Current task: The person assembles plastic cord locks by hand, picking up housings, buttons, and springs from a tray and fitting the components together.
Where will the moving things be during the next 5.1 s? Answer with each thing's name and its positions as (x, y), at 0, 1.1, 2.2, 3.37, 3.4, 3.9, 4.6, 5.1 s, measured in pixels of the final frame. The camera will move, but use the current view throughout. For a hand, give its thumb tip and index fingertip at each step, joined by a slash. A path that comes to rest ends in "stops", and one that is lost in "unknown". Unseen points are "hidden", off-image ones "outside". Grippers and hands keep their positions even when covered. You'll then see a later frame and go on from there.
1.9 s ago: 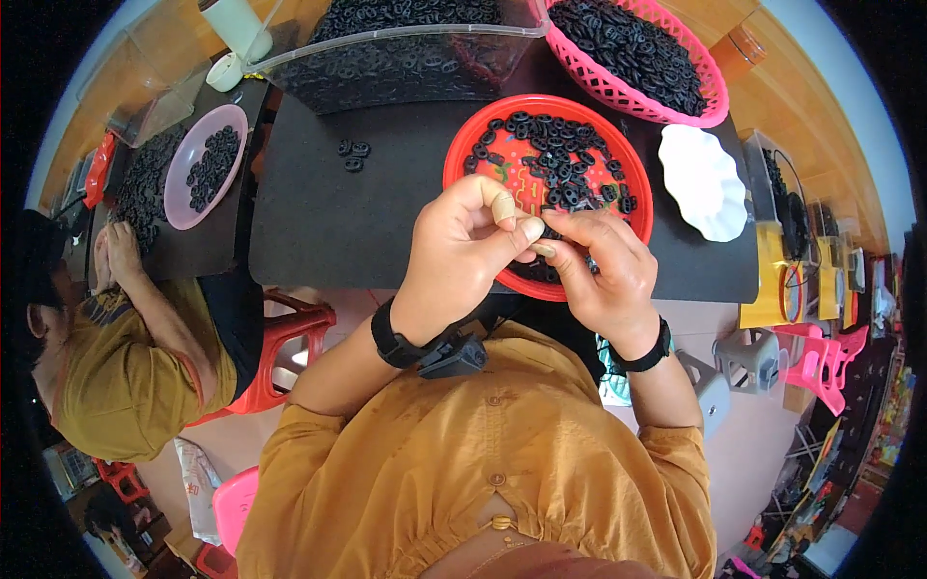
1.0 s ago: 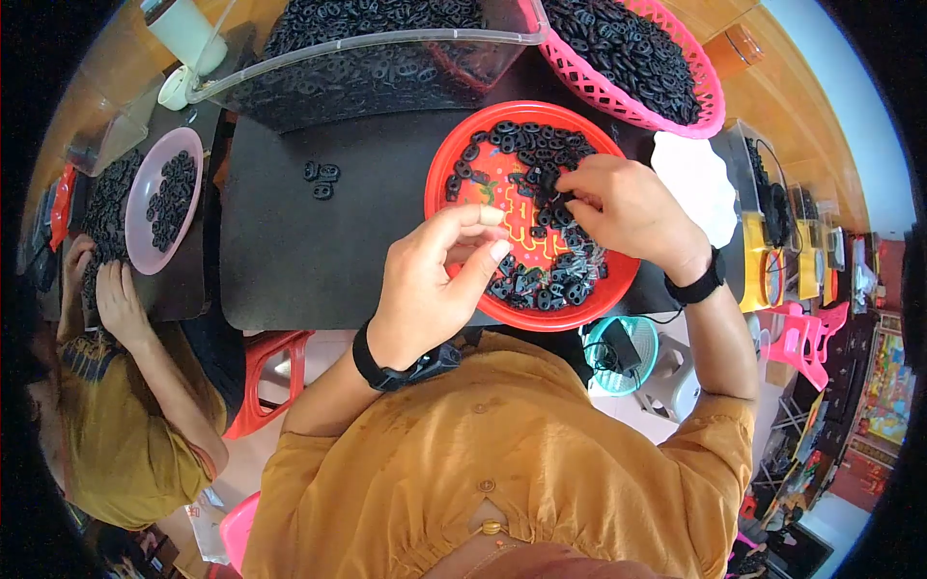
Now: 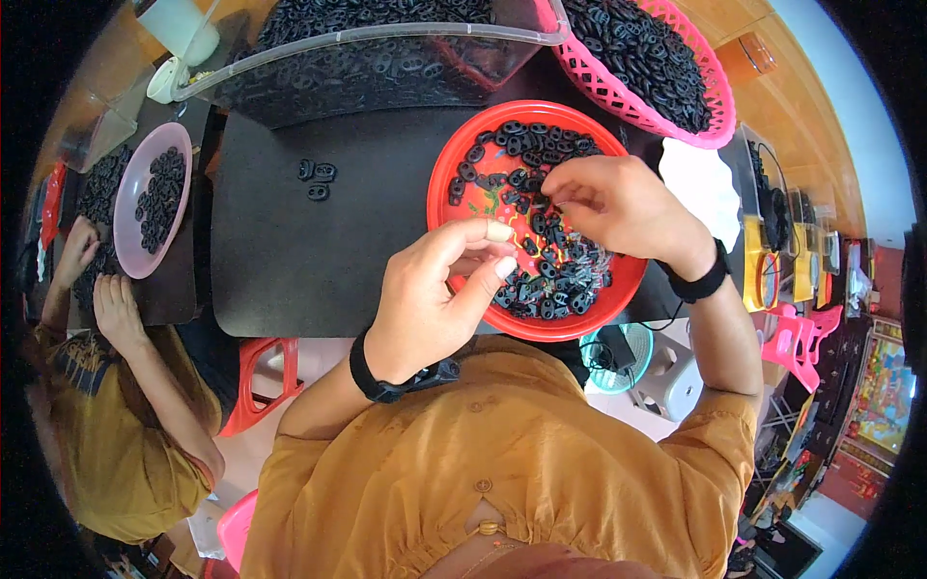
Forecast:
black cord lock button: hidden hidden hidden (535, 236) (540, 241) (559, 252) (546, 249) (573, 255)
small metal spring: hidden hidden (522, 249) (522, 245) (527, 250) (549, 259) (556, 257) (560, 257)
right hand: (576, 212)/(559, 201) (566, 198)/(567, 190) (535, 259)/(547, 235) (543, 238)/(534, 220) (548, 250)/(539, 230) (565, 263)/(565, 239) (555, 262)/(556, 238) (573, 265)/(567, 245)

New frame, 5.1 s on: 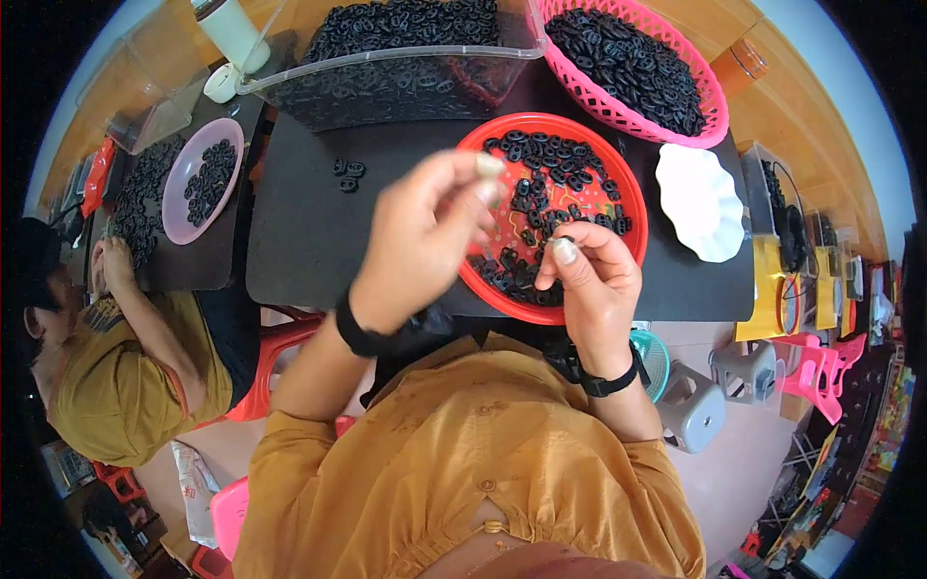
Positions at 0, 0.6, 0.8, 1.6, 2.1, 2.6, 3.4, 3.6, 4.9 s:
black cord lock button: (562, 240) (591, 250) (593, 249) (572, 236) (569, 234) (548, 247) (534, 233) (533, 236) (530, 239)
black cord lock housing: hidden hidden hidden (553, 218) (535, 221) (521, 215) (524, 236) stops
small metal spring: (550, 242) (581, 250) (585, 250) (562, 236) (558, 236) (538, 248) hidden hidden hidden
left hand: (486, 189)/(494, 167) (510, 159)/(507, 147) (496, 175)/(496, 173) (544, 225)/(560, 202) (530, 232)/(546, 210) (509, 222)/(516, 197) (508, 243)/(518, 223) (512, 246)/(518, 226) (514, 242)/(510, 233)
right hand: (561, 249)/(557, 232) (594, 257)/(589, 238) (596, 256)/(591, 237) (578, 243)/(569, 220) (578, 241)/(568, 218) (556, 250)/(543, 235) (555, 233)/(541, 214) (550, 239)/(536, 219) (536, 252)/(536, 223)

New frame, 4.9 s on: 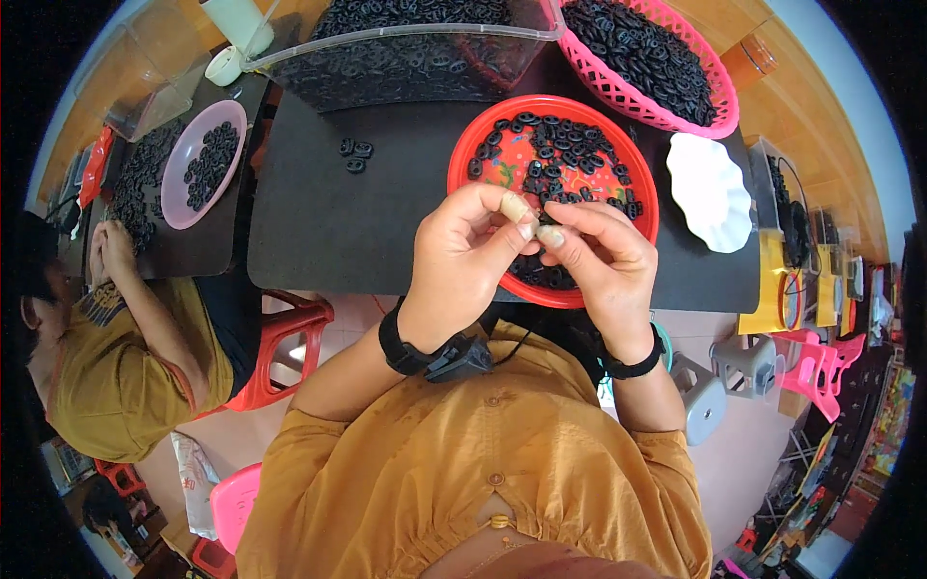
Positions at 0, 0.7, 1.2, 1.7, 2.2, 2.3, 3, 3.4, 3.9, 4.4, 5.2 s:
black cord lock housing: (537, 223) (553, 239) hidden hidden hidden hidden hidden hidden hidden hidden hidden
left hand: (529, 223)/(525, 213) (533, 230)/(517, 224) (522, 223)/(517, 198) (525, 240)/(525, 228) (518, 236)/(517, 223) (520, 228)/(519, 213) (544, 223)/(545, 218) (556, 209)/(555, 195) (564, 204)/(560, 194) (565, 206)/(565, 207) (575, 206)/(569, 200)
right hand: (551, 235)/(551, 205) (550, 249)/(561, 223) (694, 112)/(696, 86) (608, 188)/(606, 186) (577, 180)/(577, 175) (578, 190)/(577, 185) (573, 232)/(579, 219) (584, 194)/(566, 225) (584, 194)/(565, 215) (581, 217)/(583, 216) (595, 202)/(575, 225)

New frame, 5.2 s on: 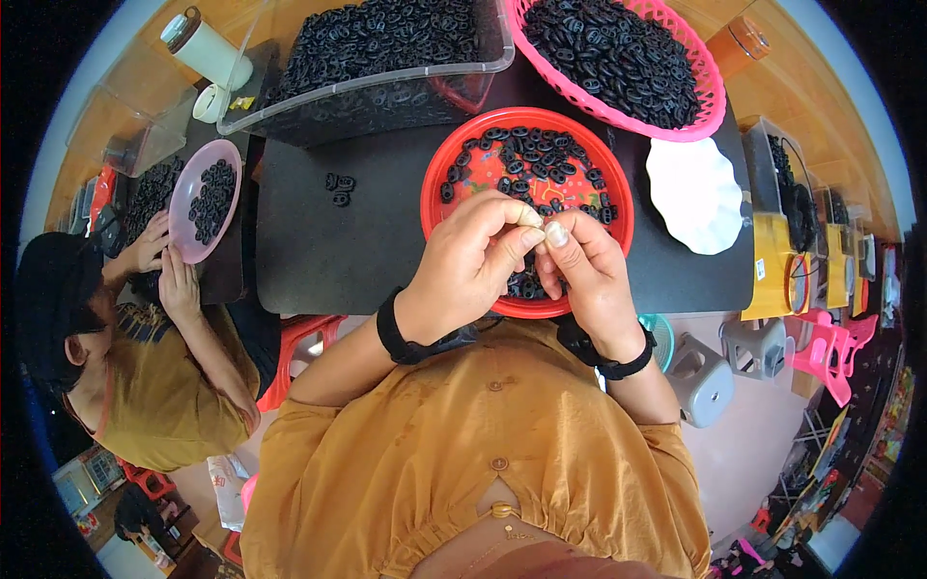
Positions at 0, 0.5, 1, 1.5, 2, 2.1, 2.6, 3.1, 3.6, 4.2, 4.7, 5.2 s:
black cord lock button: hidden hidden hidden (532, 241) (574, 223) (569, 227) (573, 233) (567, 221) (562, 230) (565, 228) (569, 226) (567, 234)
left hand: (534, 233)/(530, 226) (531, 231)/(529, 232) (532, 228)/(529, 232) (520, 223)/(527, 242) (507, 178)/(502, 167) (504, 190)/(494, 179) (495, 210)/(483, 201) (491, 198)/(488, 184) (491, 220)/(488, 215) (544, 227)/(549, 201) (545, 230)/(549, 206) (537, 227)/(542, 208)
right hand: (556, 226)/(539, 247) (549, 237)/(552, 246) (539, 244)/(544, 247) (538, 251)/(541, 232) (575, 229)/(574, 226) (571, 233)/(572, 227) (575, 236)/(574, 228) (569, 227)/(566, 213) (564, 236)/(559, 227) (571, 234)/(570, 221) (575, 237)/(578, 220) (575, 244)/(573, 223)

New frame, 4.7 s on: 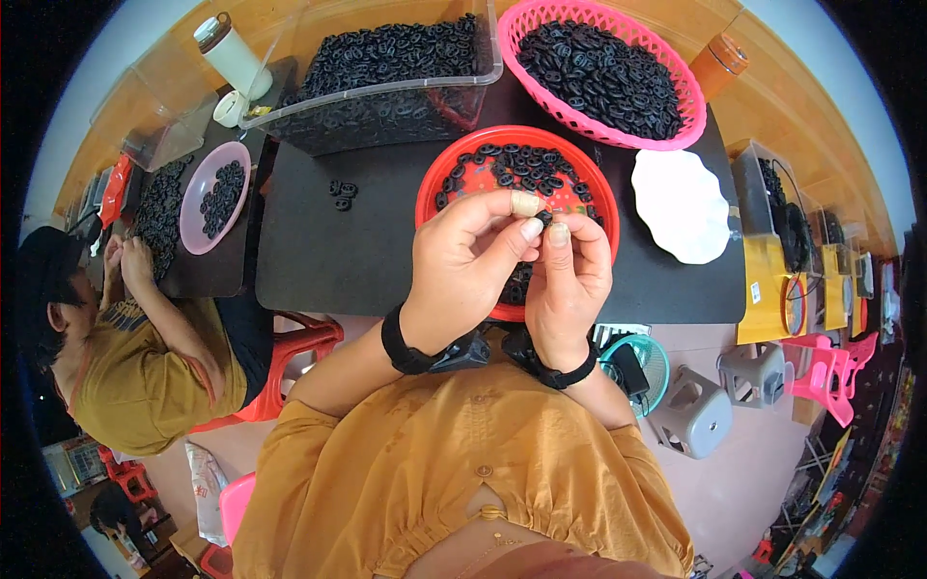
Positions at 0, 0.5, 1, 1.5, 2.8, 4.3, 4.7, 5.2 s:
black cord lock button: (553, 224) (551, 232) (526, 277) (560, 236) (522, 236) (515, 237) hidden hidden
black cord lock housing: (543, 219) (538, 221) hidden hidden (513, 240) (507, 240) (515, 245) (524, 247)
left hand: (529, 226)/(533, 204) (522, 224)/(527, 207) (515, 266)/(523, 260) (491, 196)/(487, 186) (499, 264)/(510, 230) (500, 246)/(490, 229) (503, 239)/(490, 224) (512, 240)/(500, 221)
right hand: (559, 234)/(561, 219) (558, 240)/(556, 221) (532, 283)/(528, 268) (567, 238)/(560, 222) (536, 242)/(525, 222) (524, 248)/(517, 227) (516, 262)/(518, 226) (522, 261)/(529, 234)

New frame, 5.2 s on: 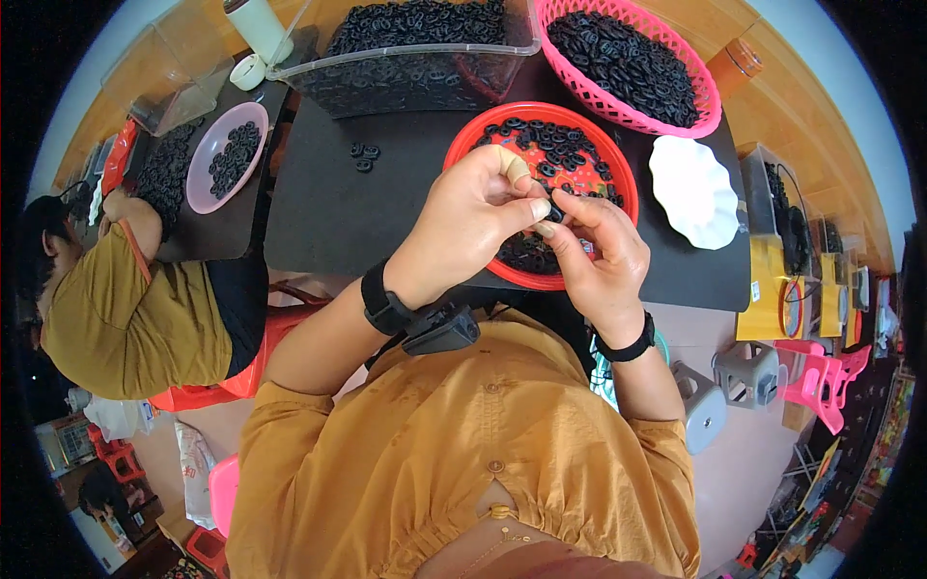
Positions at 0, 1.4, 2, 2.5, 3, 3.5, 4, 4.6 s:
black cord lock button: hidden hidden hidden hidden hidden (595, 203) (608, 187) (570, 194)
left hand: (543, 204)/(532, 184) (492, 228)/(488, 212) (491, 230)/(488, 218) (492, 229)/(487, 217) (522, 194)/(520, 180) (529, 166)/(529, 159) (523, 177)/(530, 166) (558, 207)/(554, 213)
right hand: (549, 228)/(560, 200) (615, 189)/(611, 176) (605, 186)/(603, 186) (582, 182)/(583, 182) (584, 186)/(584, 180) (599, 202)/(602, 205) (610, 194)/(604, 228) (575, 195)/(567, 210)

